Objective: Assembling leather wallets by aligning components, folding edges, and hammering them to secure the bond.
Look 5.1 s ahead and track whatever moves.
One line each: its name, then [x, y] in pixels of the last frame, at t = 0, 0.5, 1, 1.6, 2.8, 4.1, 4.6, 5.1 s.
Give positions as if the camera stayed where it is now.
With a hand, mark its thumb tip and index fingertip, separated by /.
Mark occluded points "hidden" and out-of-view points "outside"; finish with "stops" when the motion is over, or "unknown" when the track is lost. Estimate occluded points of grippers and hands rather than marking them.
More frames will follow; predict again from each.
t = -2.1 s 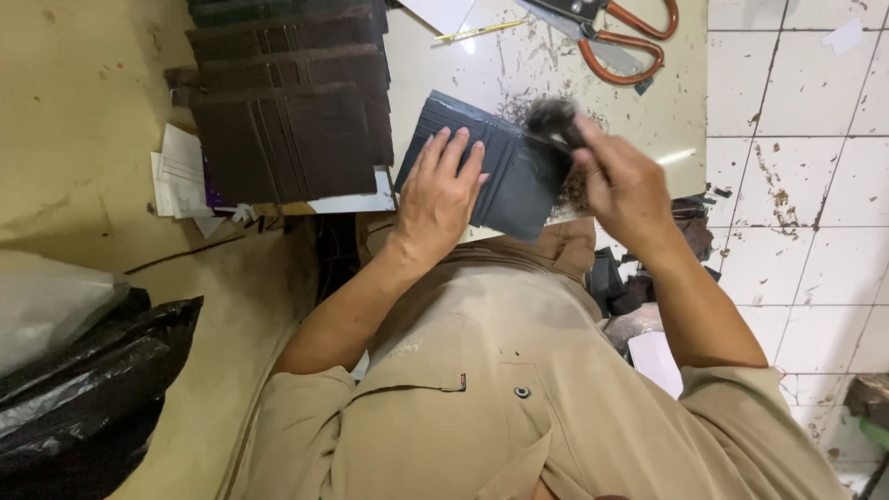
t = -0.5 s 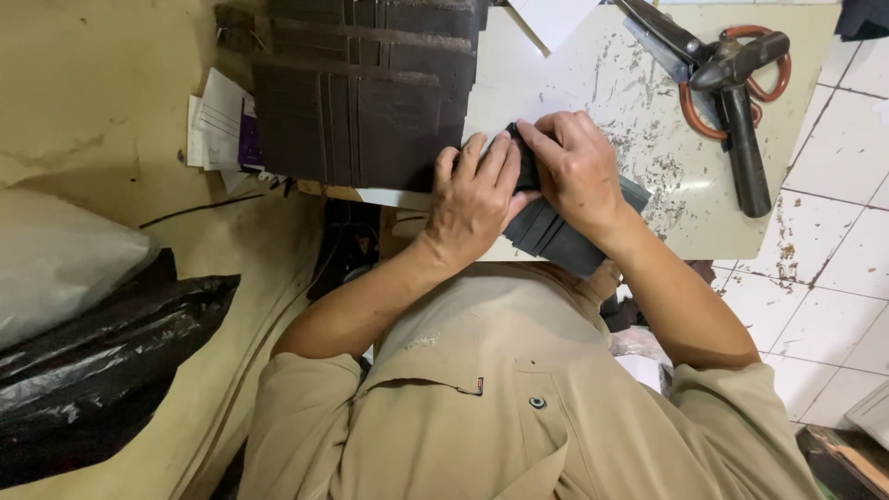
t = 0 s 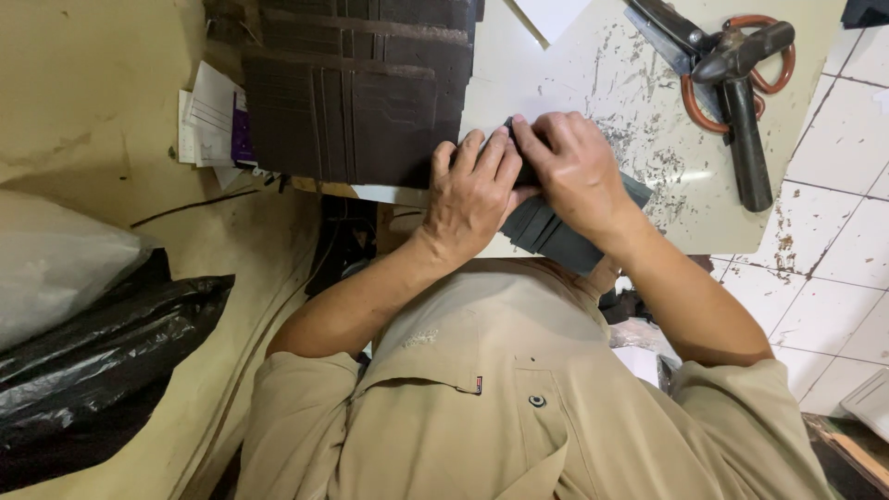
black hammer: [740, 106] [740, 106] [740, 106] [740, 106] [740, 106] [740, 106] [740, 106] [730, 140]
left hand: [531, 182]/[513, 145] [528, 193]/[520, 130] [544, 190]/[537, 142] [563, 204]/[557, 152] [579, 224]/[582, 168] [595, 236]/[622, 196] [614, 236]/[643, 213] [593, 260]/[613, 224]
right hand: [531, 141]/[519, 125] [545, 158]/[536, 140] [572, 166]/[559, 151] [583, 182]/[570, 168] [601, 203]/[592, 187] [645, 229]/[638, 214] [654, 233]/[650, 219] [742, 142]/[755, 112]

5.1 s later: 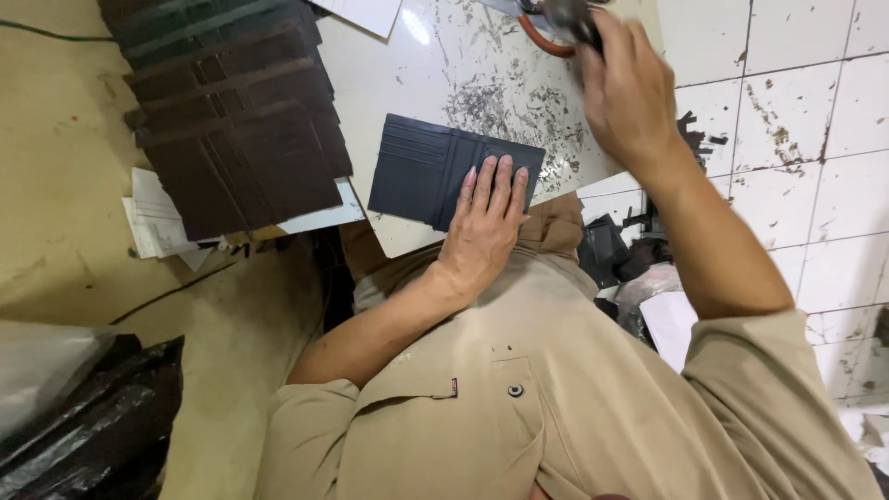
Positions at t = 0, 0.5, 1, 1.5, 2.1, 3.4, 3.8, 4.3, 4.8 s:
black hammer: [597, 53] [585, 170] [557, 166] [534, 158] [514, 147] [439, 128] [491, 133] [513, 151] [525, 160]
left hand: [526, 213]/[524, 171] [530, 216]/[522, 175] [531, 221]/[523, 176] [529, 223]/[520, 177] [497, 224]/[479, 172] stops
right hand: [591, 49]/[590, 17] [570, 173]/[569, 134] [541, 171]/[539, 125] [523, 165]/[519, 124] [494, 152]/[487, 108] [415, 131]/[395, 91] [470, 142]/[458, 105] [486, 156]/[478, 116] [505, 164]/[499, 124]

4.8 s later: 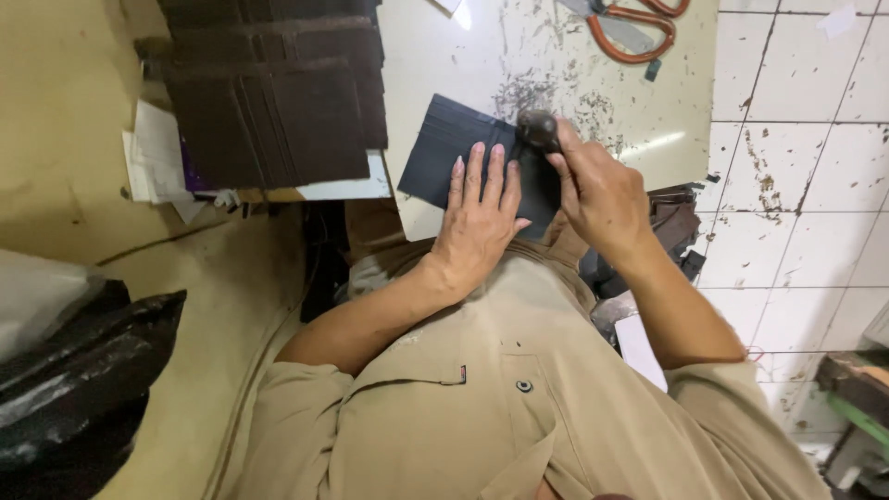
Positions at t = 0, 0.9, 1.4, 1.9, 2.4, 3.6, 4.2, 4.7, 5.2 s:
black hammer: [567, 158] [631, 186] [674, 39] [662, 45] [662, 45] [662, 45] [662, 45] [662, 45] [670, 43]
dark navy leather wallet: [483, 168] [490, 170] [496, 173] [614, 216] [746, 168] hidden hidden hidden hidden
dark navy leather wallet: hidden hidden hidden hidden hidden outside hidden hidden [476, 151]
left hand: [527, 221]/[517, 165] [525, 193]/[520, 152] [522, 177]/[517, 119] [639, 220]/[623, 204] [607, 208]/[627, 172] outside outside outside [484, 102]/[477, 54]
right hand: [553, 159]/[554, 116] [617, 183]/[627, 153] [652, 29]/outside [634, 223]/[624, 216] [767, 206]/[796, 208] [534, 102]/[535, 76] [537, 108]/[538, 82] [549, 112]/[551, 91] [649, 33]/outside

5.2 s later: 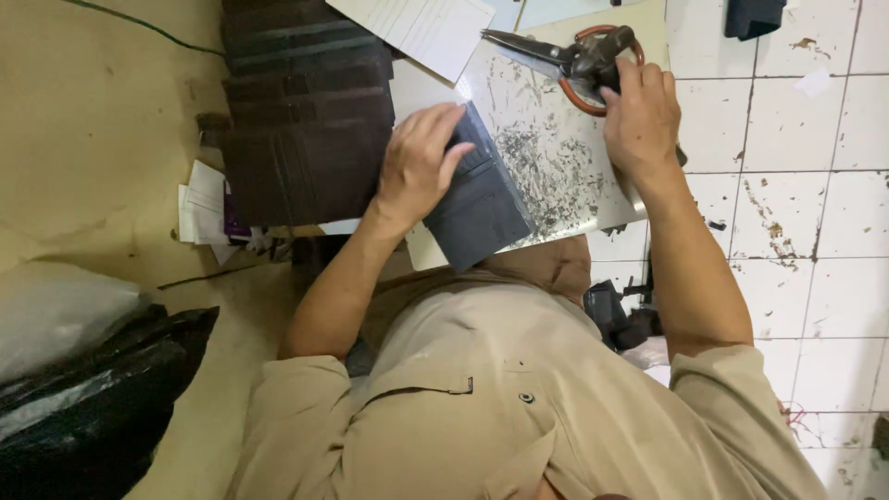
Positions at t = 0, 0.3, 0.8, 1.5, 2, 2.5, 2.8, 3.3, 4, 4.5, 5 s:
black hammer: [629, 94] [577, 131] [541, 165] [546, 204] [612, 151] [628, 101] stops
dark navy leather wallet: [465, 183] [456, 177] [458, 176] [455, 177] [464, 182] [495, 202] stops
left hand: [471, 144]/[462, 105] [473, 166]/[462, 127] [473, 166]/[462, 128] [473, 169]/[460, 131] [479, 168]/[451, 111] [455, 155]/[450, 155] [453, 153]/[443, 143] [467, 185]/[446, 147] [457, 192]/[438, 135] [477, 181]/[448, 136] [487, 196]/[469, 146]
right hand: [610, 88]/[624, 56] [569, 123]/[569, 102] [521, 164]/[519, 137] [536, 203]/[529, 172] [599, 151]/[599, 116] [564, 99]/[572, 81] [459, 145]/[457, 135] [452, 138]/[444, 131] [455, 151]/[449, 143] [473, 159]/[470, 149] [486, 172]/[486, 161]

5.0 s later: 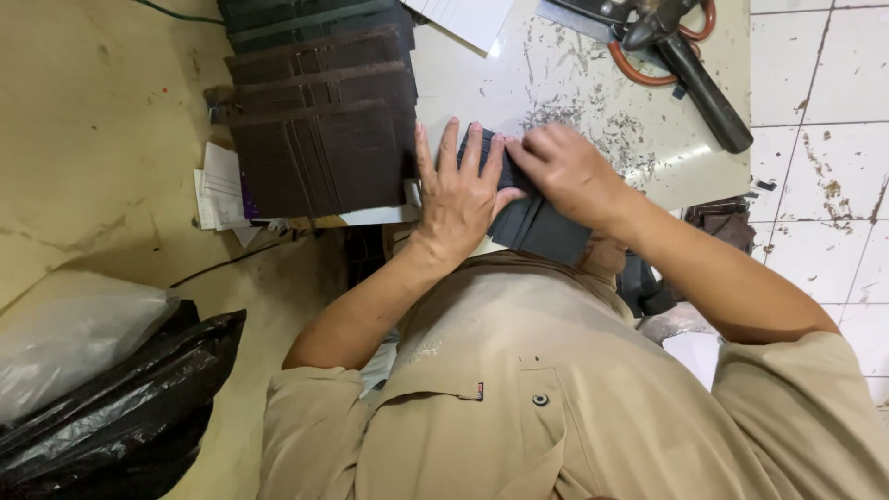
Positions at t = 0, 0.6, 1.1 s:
left hand: [519, 193]/[500, 140] [538, 195]/[522, 151] [559, 208]/[536, 156]
right hand: [518, 167]/[518, 154] [546, 171]/[538, 162] [560, 182]/[549, 167]

